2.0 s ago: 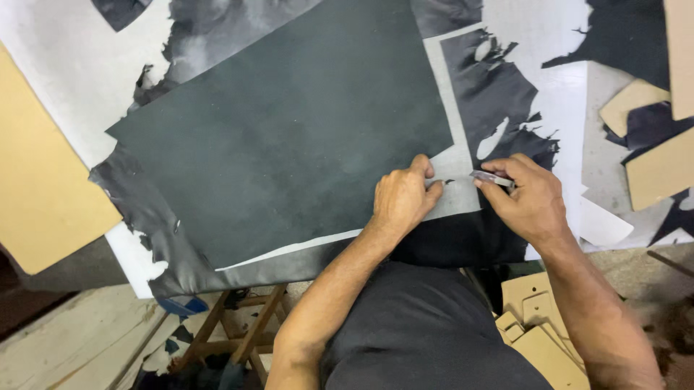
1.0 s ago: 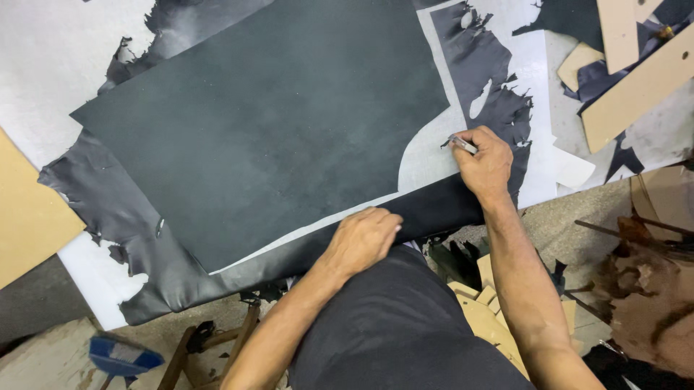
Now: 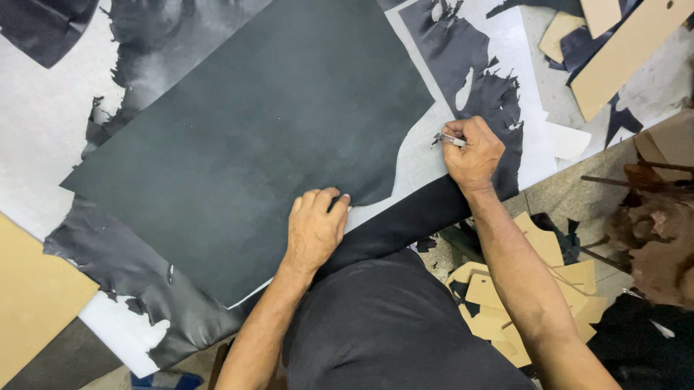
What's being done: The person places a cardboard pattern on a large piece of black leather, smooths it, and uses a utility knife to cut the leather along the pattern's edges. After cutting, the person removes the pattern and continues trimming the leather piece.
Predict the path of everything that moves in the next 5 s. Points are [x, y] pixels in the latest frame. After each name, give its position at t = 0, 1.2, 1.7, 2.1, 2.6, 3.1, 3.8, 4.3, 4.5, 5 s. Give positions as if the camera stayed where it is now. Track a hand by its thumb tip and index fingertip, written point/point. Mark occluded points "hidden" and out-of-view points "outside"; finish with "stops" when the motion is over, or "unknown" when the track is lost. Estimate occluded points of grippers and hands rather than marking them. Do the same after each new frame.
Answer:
utility knife: [452, 140] [450, 142] [451, 142] [451, 142] [452, 124] [460, 126] [453, 129] [438, 158] [429, 164] [423, 164]
left hand: [345, 207]/[345, 193] [358, 226]/[350, 202] [337, 216]/[339, 193] [338, 217]/[342, 186] [339, 202]/[336, 180] [411, 147]/[407, 141] [411, 154]/[410, 152] [392, 154]/[391, 143] [401, 150]/[395, 142] [401, 149]/[394, 143]
right hand: [440, 117]/[445, 117] [441, 117]/[443, 118] [442, 118]/[445, 119] [439, 116]/[444, 116] [437, 132]/[445, 109] [466, 136]/[465, 116] [443, 137]/[444, 121] [446, 171]/[446, 155] [428, 175]/[429, 155] [424, 176]/[425, 156]

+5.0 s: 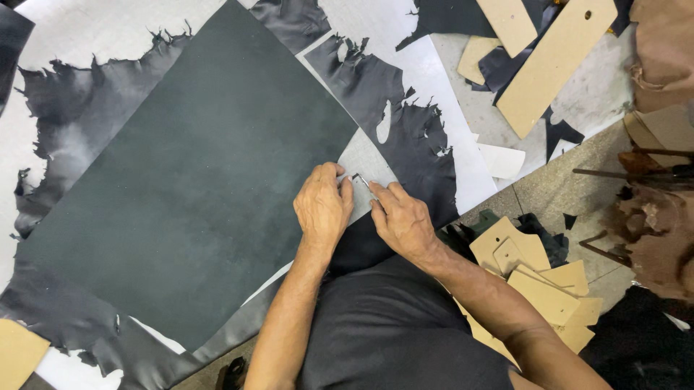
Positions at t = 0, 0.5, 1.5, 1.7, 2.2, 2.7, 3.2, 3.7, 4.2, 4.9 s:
utility knife: [371, 190] [369, 191] [378, 165] [378, 166] [379, 167] [383, 175] [376, 182] [392, 174] [370, 199] [361, 207]
tiny black leather sliver: [356, 175] [356, 175] [356, 175] [356, 175] [356, 175] [356, 175] [356, 175] [356, 175] [330, 215] [274, 264]
left hand: [347, 178]/[339, 172] [350, 178]/[340, 172] [349, 179]/[339, 172] [350, 179]/[339, 172] [350, 179]/[341, 172] [350, 178]/[339, 171] [348, 180]/[337, 173] [347, 178]/[338, 171] [329, 209]/[332, 201] [283, 256]/[281, 245]
right hand: [374, 201]/[372, 182] [371, 206]/[368, 189] [394, 173]/[371, 167] [394, 174]/[371, 168] [394, 175]/[369, 167] [398, 184]/[374, 171] [398, 193]/[380, 178] [382, 175]/[380, 159] [350, 205]/[350, 198] [359, 195]/[351, 185]

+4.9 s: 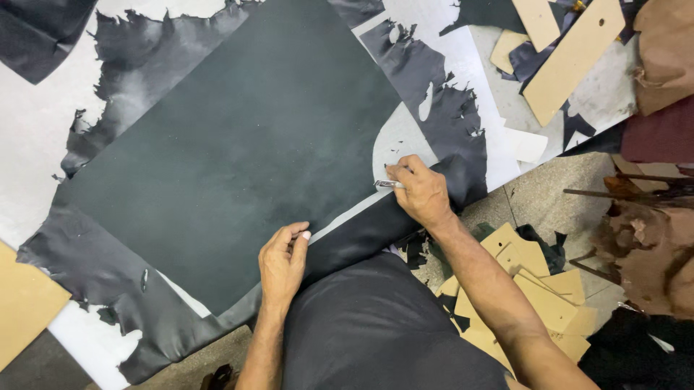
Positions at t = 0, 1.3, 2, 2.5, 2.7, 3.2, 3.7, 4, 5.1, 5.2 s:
utility knife: [389, 184] [360, 219] [361, 213] [377, 213] [384, 197] [383, 194] [400, 195] [399, 199] [361, 202] [353, 196]
tiny black leather sliver: [308, 229] hidden hidden hidden hidden hidden [375, 199] [373, 203] hidden hidden
left hand: [306, 232]/[304, 222] [331, 233]/[331, 230] [323, 217]/[323, 214] [320, 215]/[317, 203] [329, 223]/[319, 193] [332, 225]/[317, 197] [320, 221]/[317, 209] [285, 191]/[286, 189] [307, 213]/[308, 200] [301, 206]/[303, 195]
right hand: [388, 174]/[382, 162] [344, 227]/[340, 217] [337, 217]/[334, 207] [353, 210]/[354, 212] [360, 196]/[361, 198] [358, 194]/[358, 197] [369, 194]/[369, 195] [370, 198]/[369, 201] [335, 203]/[334, 207] [325, 195]/[324, 201]

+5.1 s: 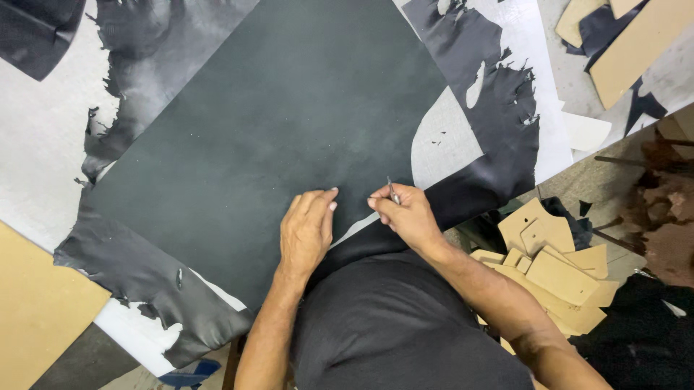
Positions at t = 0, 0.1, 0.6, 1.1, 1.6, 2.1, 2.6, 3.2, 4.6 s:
utility knife: [393, 192] [385, 186] [379, 185] [383, 191] [383, 197] [385, 201] [374, 216] [381, 203] [383, 172]
left hand: [335, 203]/[336, 190] [329, 196]/[331, 185] [339, 192]/[339, 179] [344, 197]/[344, 195] [353, 206]/[356, 205] [344, 203]/[344, 190] [350, 217]/[355, 206] [352, 209]/[352, 209] [348, 206]/[354, 187]
right hand: [364, 193]/[364, 197] [354, 186]/[354, 191] [349, 183]/[350, 186] [354, 186]/[354, 187] [352, 194]/[348, 193] [354, 196]/[352, 177] [356, 214]/[351, 172] [355, 209]/[354, 202] [355, 174]/[357, 184]

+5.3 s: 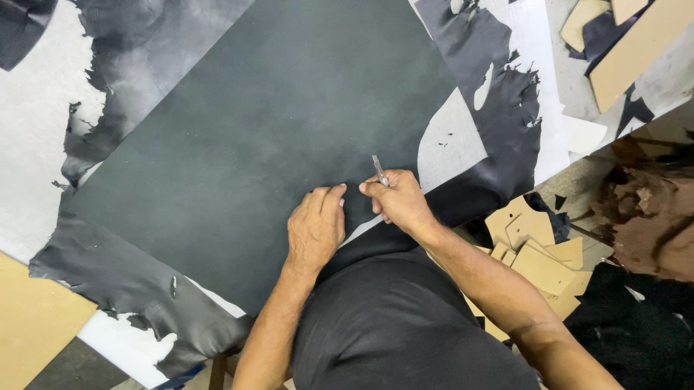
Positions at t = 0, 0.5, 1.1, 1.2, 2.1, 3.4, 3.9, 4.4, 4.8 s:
utility knife: [380, 171] [381, 171] [387, 178] [378, 178] [377, 175] [373, 178] [383, 180] [371, 184] [370, 183]
left hand: [340, 201]/[343, 186] [342, 211]/[353, 185] [339, 208]/[352, 184] [339, 207]/[351, 186] [352, 180]/[335, 178] [352, 183]/[334, 174] [337, 182]/[330, 175] stops
right hand: [354, 176]/[353, 186] [352, 176]/[352, 185] [367, 179]/[369, 181] [360, 179]/[366, 183] [355, 179]/[367, 178] [353, 178]/[372, 181] [359, 179]/[374, 184] [352, 181]/[368, 181] [352, 178]/[368, 179]

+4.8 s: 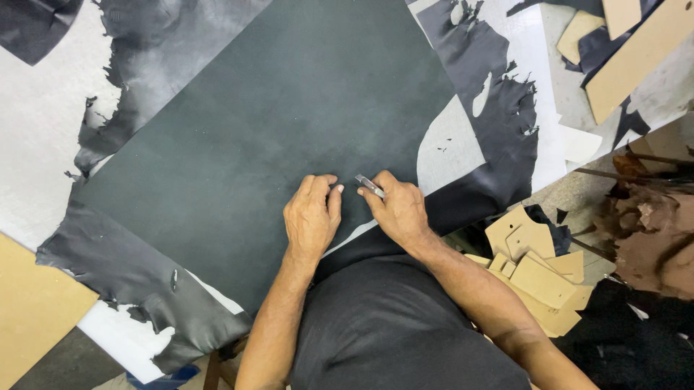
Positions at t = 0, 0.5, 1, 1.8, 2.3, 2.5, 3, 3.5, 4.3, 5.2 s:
utility knife: [371, 186] [373, 182] [370, 179] [368, 178] [369, 177] [365, 179] [368, 174] [378, 181] [406, 170] [388, 204]
left hand: [339, 184]/[333, 179] [340, 184]/[334, 180] [349, 206]/[347, 200] [363, 215]/[363, 193] [364, 215]/[362, 193] [362, 215]/[361, 194] [352, 208]/[352, 193] [347, 182]/[337, 178] [351, 180]/[334, 175] [353, 182]/[336, 178]
right hand: [353, 181]/[368, 182] [352, 186]/[368, 186] [353, 176]/[366, 172] [350, 175]/[365, 171] [352, 176]/[367, 174] [351, 174]/[368, 176] [352, 173]/[370, 175] [362, 180]/[373, 181] [387, 173]/[386, 159] [366, 192]/[373, 182]

